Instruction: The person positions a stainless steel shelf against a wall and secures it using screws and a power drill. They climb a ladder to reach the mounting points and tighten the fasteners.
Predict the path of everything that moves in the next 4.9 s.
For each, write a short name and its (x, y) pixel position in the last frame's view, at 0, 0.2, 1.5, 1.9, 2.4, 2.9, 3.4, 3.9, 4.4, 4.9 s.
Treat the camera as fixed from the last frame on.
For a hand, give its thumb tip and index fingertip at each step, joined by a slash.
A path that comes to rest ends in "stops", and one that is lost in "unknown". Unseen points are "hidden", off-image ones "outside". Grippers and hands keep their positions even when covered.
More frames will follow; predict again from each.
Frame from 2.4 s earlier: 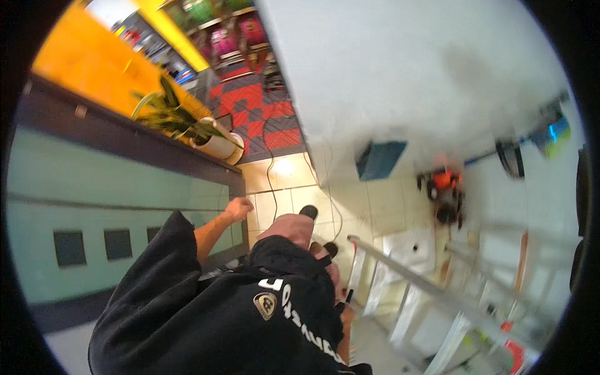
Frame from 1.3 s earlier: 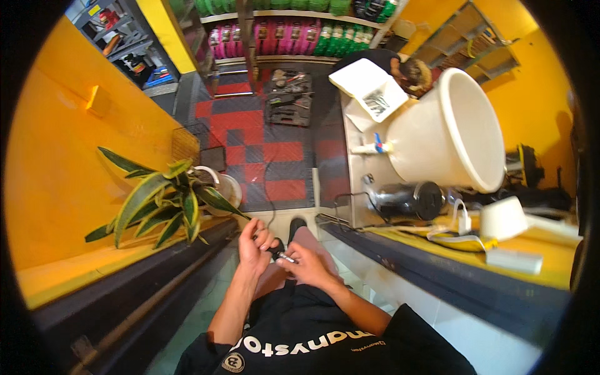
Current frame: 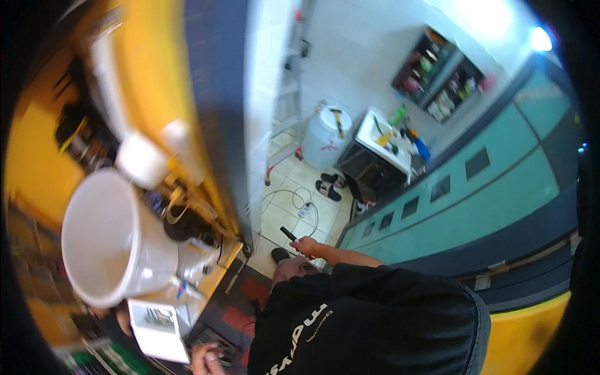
socket wrench with black handle: (293, 238) (327, 191) outside outside outside outside outside outside outside outside
left hand: (207, 351)/(214, 346) (240, 271)/(241, 268) outside outside outside outside outside outside outside outside
right hand: (288, 243)/(298, 251) (294, 235)/(299, 241) (314, 37)/(313, 36) outside outside outside outside outside outside outside

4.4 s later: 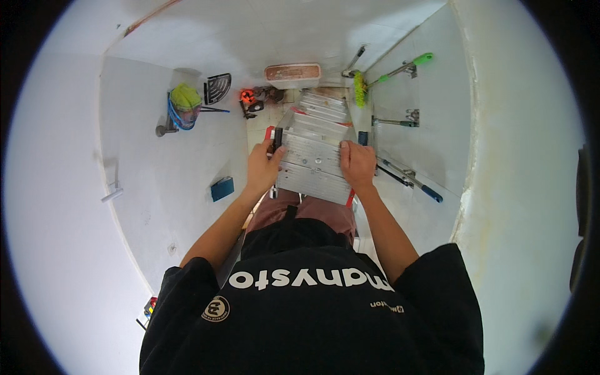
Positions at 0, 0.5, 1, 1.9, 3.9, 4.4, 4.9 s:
socket wrench with black handle: (277, 148) (292, 161) (291, 168) stops
left hand: (282, 150)/(276, 150) (307, 161)/(296, 146) (298, 167)/(280, 143) (277, 150)/(265, 136) (248, 183)/(247, 165) (138, 33)/(124, 44) (159, 30)/(141, 30)
right hand: (343, 144)/(347, 151) (352, 155)/(354, 162) (347, 144)/(351, 149) (359, 149)/(354, 136) (363, 145)/(364, 148) (366, 145)/(368, 152) (367, 150)/(369, 155)

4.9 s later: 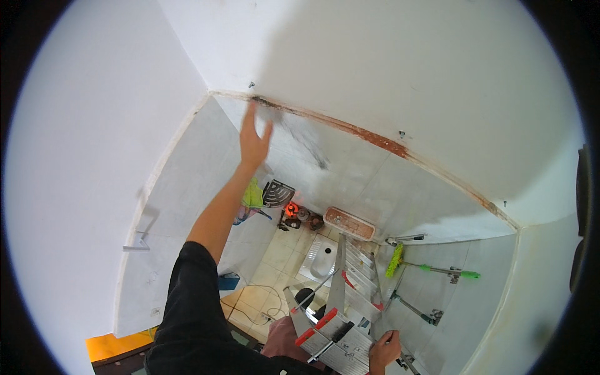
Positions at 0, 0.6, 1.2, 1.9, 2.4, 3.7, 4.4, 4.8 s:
left hand: (275, 123)/(256, 104) (299, 120)/(274, 101) (362, 159)/(350, 133) (471, 209)/(485, 203) (470, 215)/(487, 213) outside (175, 374)/outside (154, 369)/(163, 372)
right hand: (390, 332)/(389, 336) (388, 332)/(387, 337) (380, 333)/(379, 336) (378, 329)/(378, 333) (378, 329)/(378, 332) (385, 291)/(386, 288) outside/(239, 369) outside

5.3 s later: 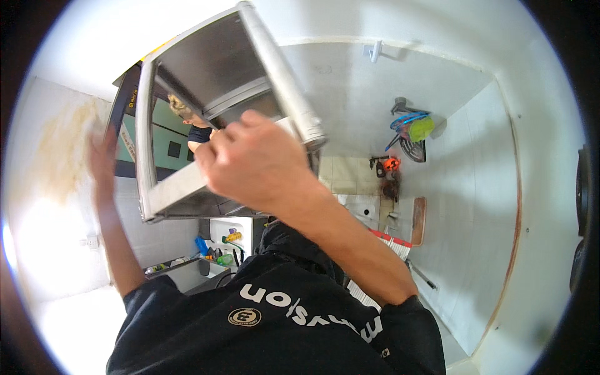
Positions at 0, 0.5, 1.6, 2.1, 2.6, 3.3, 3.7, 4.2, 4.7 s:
two-tier stainless steel shelf: (230, 127) (256, 113) (377, 175) (406, 164) (474, 182) (480, 162) (513, 145) (446, 45) (487, 57)
left hand: (111, 136)/(113, 120) (268, 214)/(270, 205) (265, 203)/(277, 201) (270, 210)/(276, 207) (254, 234)/(266, 216) (256, 149)/(268, 125) (310, 104)/(329, 83) (336, 108)/(358, 100) (344, 109)/(359, 108)
right hand: (217, 154)/(222, 152) (277, 116)/(261, 107) unknown

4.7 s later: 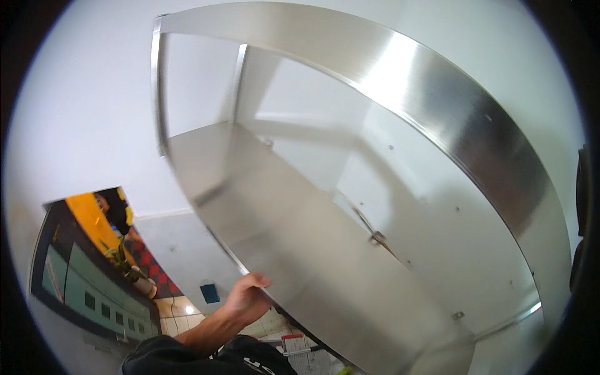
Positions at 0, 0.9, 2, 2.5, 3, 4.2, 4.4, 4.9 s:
two-tier stainless steel shelf: (347, 187) (526, 306) (479, 244) (454, 245) (442, 237) (437, 268) (438, 271) (429, 266)
left hand: (262, 282)/(271, 277) (267, 322)/(273, 304) (360, 263)/(366, 260) (360, 260)/(360, 259) (358, 268)/(356, 268) (369, 261)/(372, 262) (368, 263)/(372, 264) (371, 261)/(376, 262)

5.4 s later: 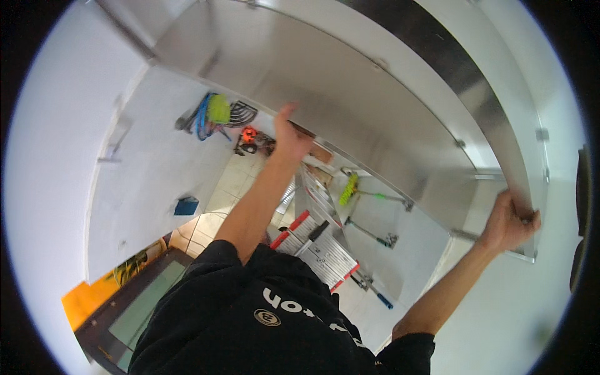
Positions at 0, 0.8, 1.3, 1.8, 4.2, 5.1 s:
two-tier stainless steel shelf: (361, 98) (352, 38) (407, 72) (427, 99) (466, 178) (505, 122)
left hand: (293, 103)/(301, 99) (299, 107)/(306, 103) (281, 105)/(291, 100) (267, 103)/(264, 97) (481, 135)/(507, 125) (502, 178)/(512, 146)
right hand: (533, 215)/(531, 214) (525, 203)/(527, 193) (514, 192)/(511, 192) (519, 177)/(516, 171) (317, 259)/(315, 252) (537, 131)/(538, 127)

